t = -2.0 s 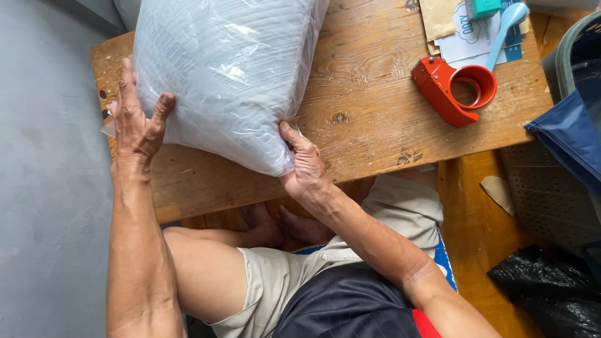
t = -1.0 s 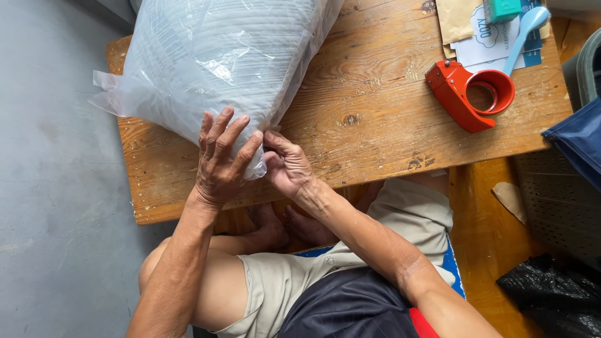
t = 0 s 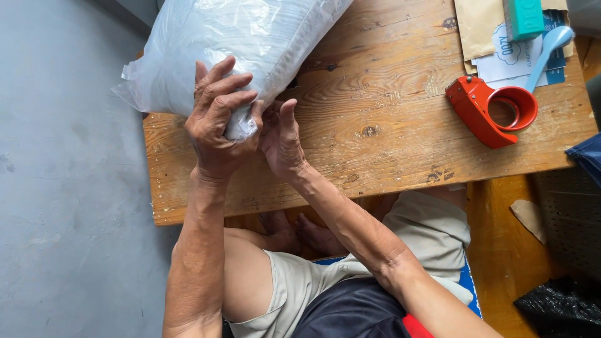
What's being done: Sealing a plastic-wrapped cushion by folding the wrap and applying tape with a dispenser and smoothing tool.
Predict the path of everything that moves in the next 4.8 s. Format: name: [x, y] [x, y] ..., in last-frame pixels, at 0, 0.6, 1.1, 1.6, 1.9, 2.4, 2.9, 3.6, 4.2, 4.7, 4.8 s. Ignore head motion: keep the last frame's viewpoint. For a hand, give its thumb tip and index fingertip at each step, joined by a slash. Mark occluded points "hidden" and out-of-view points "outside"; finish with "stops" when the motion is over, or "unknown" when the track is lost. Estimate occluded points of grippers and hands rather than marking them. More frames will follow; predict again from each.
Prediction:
plastic-wrapped cushion: [235, 49] [263, 66] [285, 83] [223, 130] [208, 123] [218, 120] [227, 112] [279, 97] [347, 80] [353, 84] [347, 86]
left hand: [260, 100]/[255, 96] [284, 147]/[244, 55] [237, 125]/[240, 129] [239, 184]/[190, 167] [232, 192]/[205, 185] [255, 202]/[244, 195] [259, 193]/[249, 193] [373, 194]/[337, 164] [401, 202]/[360, 111] [252, 129]/[266, 131] [249, 132]/[262, 133]
right hand: [294, 103]/[260, 107] [341, 91]/[280, 67] [354, 81]/[347, 62] [255, 126]/[257, 78] [252, 224]/[204, 148] [277, 229]/[215, 125] [292, 230]/[245, 133] [304, 101]/[319, 16] [416, 83]/[409, 12] [427, 128]/[435, 47] [416, 126]/[424, 50]

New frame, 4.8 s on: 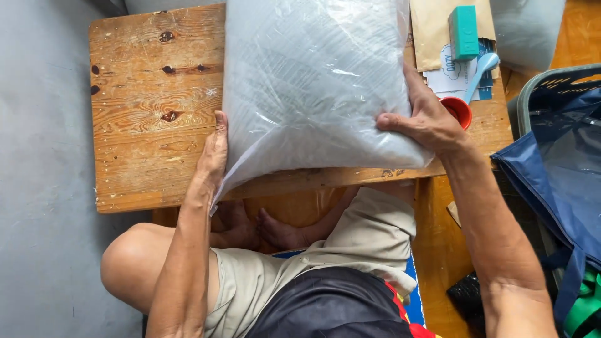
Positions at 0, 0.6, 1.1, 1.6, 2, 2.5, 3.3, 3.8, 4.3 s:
plastic-wrapped cushion: [317, 80] [280, 78] [275, 84] [278, 80] [282, 74] [301, 81] [307, 61] [302, 63] [299, 69]
left hand: [218, 113]/[229, 120] [183, 155]/[196, 138] [198, 182]/[200, 182] [204, 155]/[209, 164] [210, 159]/[214, 162] [239, 161]/[240, 153] [328, 158]/[331, 162] [337, 157]/[342, 161] [336, 160]/[341, 161]
right hand: [377, 119]/[386, 55] [342, 113]/[364, 51] [224, 161]/[232, 150] [203, 158]/[222, 129] [219, 151]/[234, 85] [265, 146]/[278, 97] [396, 205]/[419, 198] [408, 238]/[399, 243] [365, 176]/[383, 154]

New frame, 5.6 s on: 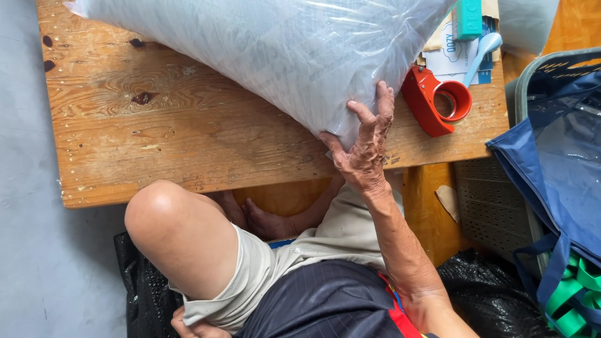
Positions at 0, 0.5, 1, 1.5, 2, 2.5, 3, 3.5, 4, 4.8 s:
plastic-wrapped cushion: [286, 42] [287, 38] [294, 39] [289, 41] [282, 44] [276, 39] [272, 40] [266, 40] stops
strip of clear tape: hidden hidden hidden hidden hidden hidden [392, 182] [341, 166] [337, 146] [335, 156]
right hand: [318, 133]/[349, 104] [319, 132]/[352, 102] [325, 133]/[349, 102] [328, 129]/[351, 101] [406, 175]/[405, 175] [406, 170]/[409, 170] [400, 181]/[404, 182] [345, 184]/[343, 170] [339, 165]/[339, 153] [338, 176]/[340, 164]

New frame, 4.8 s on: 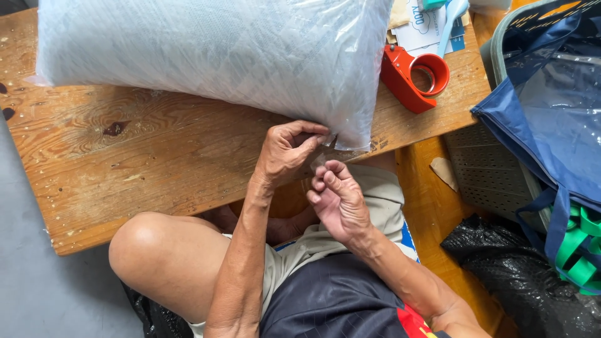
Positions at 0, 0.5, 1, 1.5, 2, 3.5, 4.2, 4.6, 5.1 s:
plastic-wrapped cushion: [225, 47] [234, 58] [234, 57] [233, 56] [234, 53] [240, 54] [238, 51] [238, 52] [246, 50]
left hand: [323, 140]/[328, 131] [320, 141]/[305, 130] [318, 144]/[305, 132] [312, 146]/[304, 134] [314, 139]/[301, 136] [327, 137]/[303, 131] [323, 140]/[301, 130] [319, 135]/[298, 129] [317, 128]/[293, 126]
right hand: [327, 173]/[328, 161] [328, 149]/[328, 121] [324, 143]/[318, 115] [319, 143]/[315, 121] [324, 147]/[322, 99] [329, 121]/[344, 71] [322, 123]/[349, 48] [320, 126]/[344, 46] [318, 129]/[341, 48]

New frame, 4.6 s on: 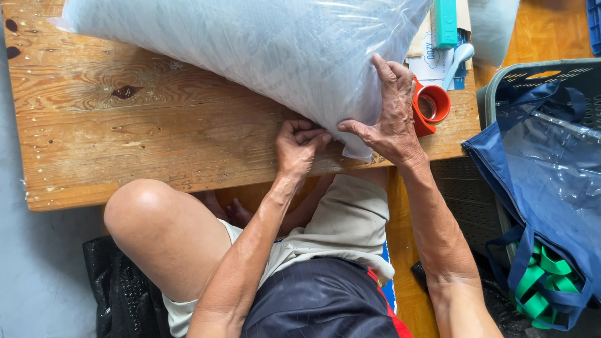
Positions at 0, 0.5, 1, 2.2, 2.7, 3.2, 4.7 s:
plastic-wrapped cushion: [274, 42] [281, 42] [294, 44] [303, 40] [286, 34] [296, 41] [302, 40]
left hand: [329, 137]/[309, 128] [329, 129]/[306, 124] [304, 130]/[311, 130] [295, 143]/[307, 135] [271, 125]/[294, 106] [300, 130]/[289, 109] [305, 117]/[298, 111]
right hand: [336, 127]/[376, 57] [335, 128]/[373, 58] [336, 125]/[373, 56] [409, 29]/outside outside outside outside

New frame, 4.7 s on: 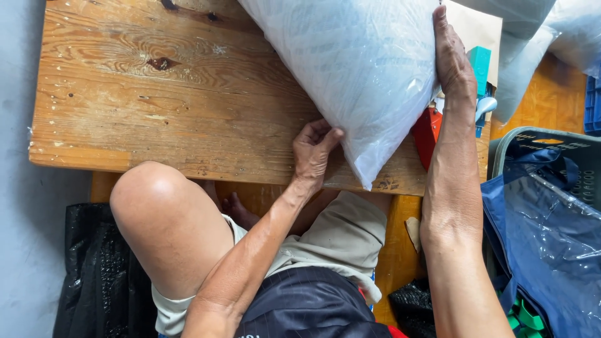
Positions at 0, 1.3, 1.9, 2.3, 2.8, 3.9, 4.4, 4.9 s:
plastic-wrapped cushion: [355, 56] [352, 65] [362, 62] [355, 67] [358, 91] stops
red tape dispenser: [427, 134] [427, 134] [427, 134] [447, 143] [391, 239] [363, 244] stops
left hand: [341, 130]/[331, 122] [354, 178]/[343, 165] [342, 162]/[327, 166] [332, 175]/[326, 177] [365, 197]/[369, 191] [364, 209]/[353, 196] stops
right hand: [445, 9]/[435, 14] [440, 22]/[445, 14] [500, 59]/[507, 48] [419, 154]/[442, 160] [374, 248]/[375, 243] [345, 259]/[355, 252] [338, 264]/[346, 261] [341, 264]/[348, 263]

